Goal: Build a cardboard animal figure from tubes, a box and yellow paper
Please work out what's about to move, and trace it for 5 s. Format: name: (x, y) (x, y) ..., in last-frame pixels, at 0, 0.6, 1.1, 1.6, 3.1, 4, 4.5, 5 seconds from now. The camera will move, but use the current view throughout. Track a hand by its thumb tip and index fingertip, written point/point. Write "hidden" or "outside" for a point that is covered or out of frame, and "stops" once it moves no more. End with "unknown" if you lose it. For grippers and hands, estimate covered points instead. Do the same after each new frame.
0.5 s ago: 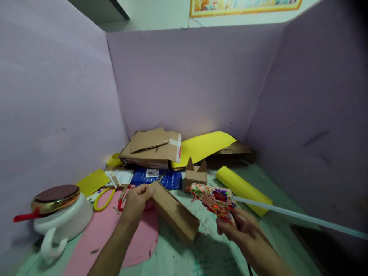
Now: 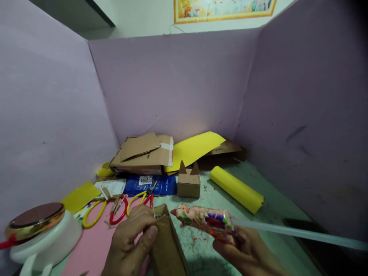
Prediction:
floral hot glue gun with glue stick: (208, 219) (206, 226) (207, 226) (206, 226) (197, 213) (201, 206) stops
brown cardboard tube: (166, 245) (168, 243) (168, 243) (168, 243) (168, 237) (163, 246) (169, 254) (170, 262)
left hand: (156, 227)/(156, 243) (155, 229)/(156, 242) (157, 231)/(159, 242) (157, 231)/(157, 243) (135, 215)/(139, 206) (159, 227)/(161, 246) (165, 229)/(162, 251) (167, 227)/(157, 249)
right hand: (212, 240)/(214, 249) (211, 243)/(199, 239) (212, 241)/(196, 231) (211, 245)/(200, 238) (197, 231)/(207, 229) (173, 220)/(174, 220) (177, 231)/(180, 233) (176, 227)/(177, 230)

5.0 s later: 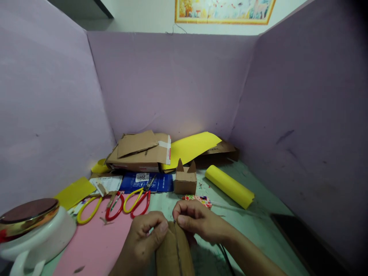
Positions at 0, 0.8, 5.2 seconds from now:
floral hot glue gun with glue stick: (200, 202) (200, 202) (219, 180)
right hand: (177, 220)/(176, 225) (179, 231)/(191, 239) (230, 198)/(231, 193)

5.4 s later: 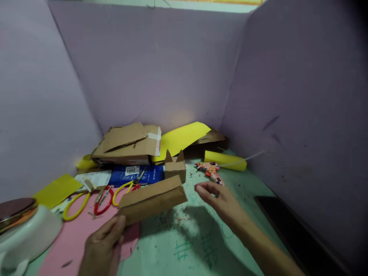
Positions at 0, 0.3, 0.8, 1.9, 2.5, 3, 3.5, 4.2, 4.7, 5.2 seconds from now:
brown cardboard tube: (152, 200) (169, 201) (173, 203) (146, 240) (146, 245) (147, 248) (146, 244) (146, 253) (158, 208) (167, 207)
left hand: (129, 229)/(123, 220) (152, 213)/(153, 216) (150, 215)/(150, 219) (144, 219)/(143, 231) (147, 224)/(144, 238) (148, 226)/(145, 240) (147, 216)/(146, 228) (150, 220)/(142, 231) (135, 199)/(133, 210) (134, 203)/(128, 195)
right hand: (195, 186)/(193, 189) (194, 191)/(194, 188) (190, 198)/(196, 196) (150, 217)/(157, 224) (149, 228)/(158, 233) (148, 236)/(158, 236) (149, 225)/(156, 217) (147, 224)/(155, 218) (167, 220)/(169, 202) (179, 216)/(178, 198)

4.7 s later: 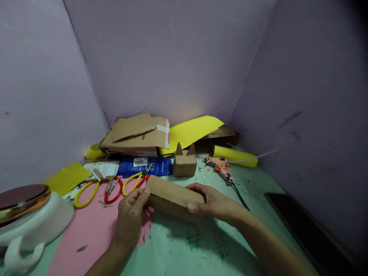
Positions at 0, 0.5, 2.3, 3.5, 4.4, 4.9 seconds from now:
brown cardboard tube: (174, 199) (181, 198) (188, 203) (202, 214) (196, 199) (176, 172)
left hand: (151, 189)/(149, 200) (150, 193)/(142, 185) unknown
right hand: (185, 212)/(183, 195) (194, 208)/(191, 191) (199, 202)/(201, 204) (204, 215)/(196, 197) (211, 211)/(201, 195) (212, 179)/(211, 179)

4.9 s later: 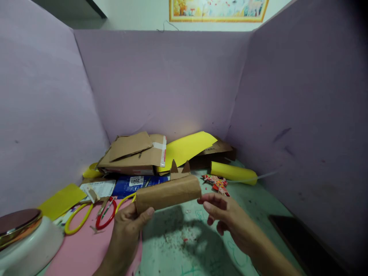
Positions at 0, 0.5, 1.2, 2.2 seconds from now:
brown cardboard tube: (168, 194) (183, 230) (183, 232) (185, 225)
left hand: (154, 209)/(154, 202) (166, 255)/(173, 249) (173, 257)/(178, 249) (166, 242)/(164, 248)
right hand: (204, 202)/(204, 201) (200, 241)/(201, 232) (196, 244)/(198, 235) (202, 232)/(202, 228)

